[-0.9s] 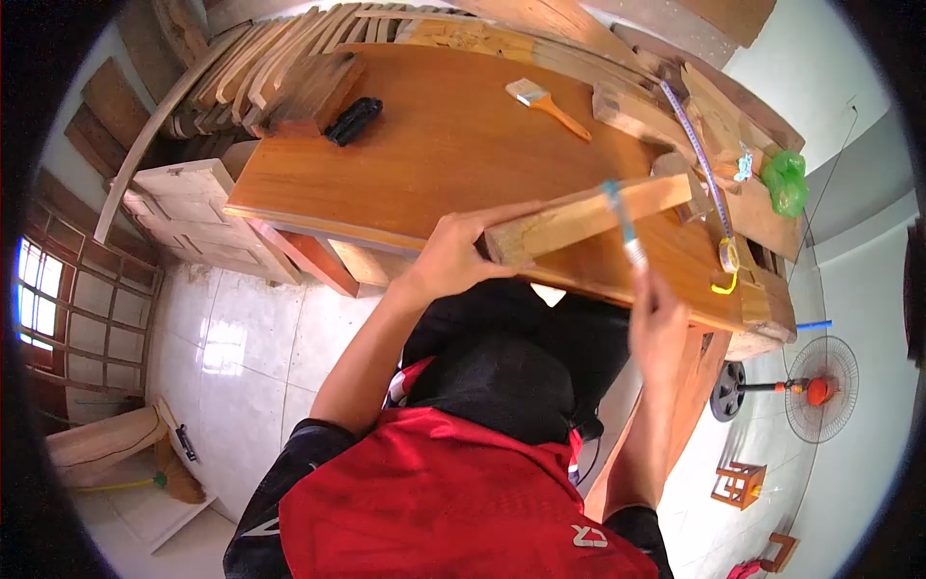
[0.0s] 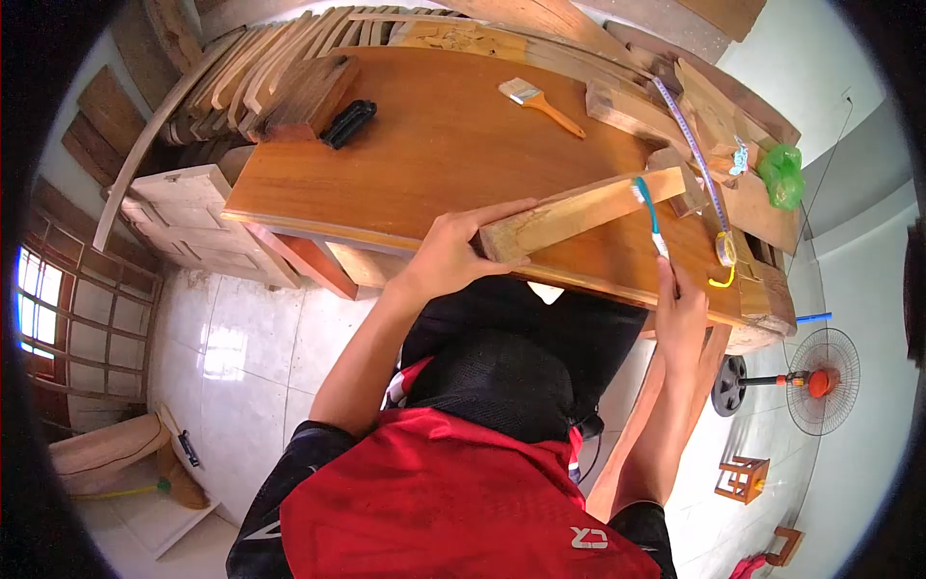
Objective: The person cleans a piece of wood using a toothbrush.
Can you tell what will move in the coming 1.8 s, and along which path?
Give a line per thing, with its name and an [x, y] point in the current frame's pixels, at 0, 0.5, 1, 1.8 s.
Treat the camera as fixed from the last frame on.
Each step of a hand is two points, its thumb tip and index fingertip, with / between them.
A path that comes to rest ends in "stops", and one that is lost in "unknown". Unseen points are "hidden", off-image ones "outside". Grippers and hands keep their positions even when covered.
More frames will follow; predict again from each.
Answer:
teal and white toothbrush: [654, 224] [603, 229] [668, 210] [681, 198]
right hand: [652, 267]/[654, 271] [635, 264]/[637, 268] [674, 242]/[675, 247] [677, 234]/[676, 233]

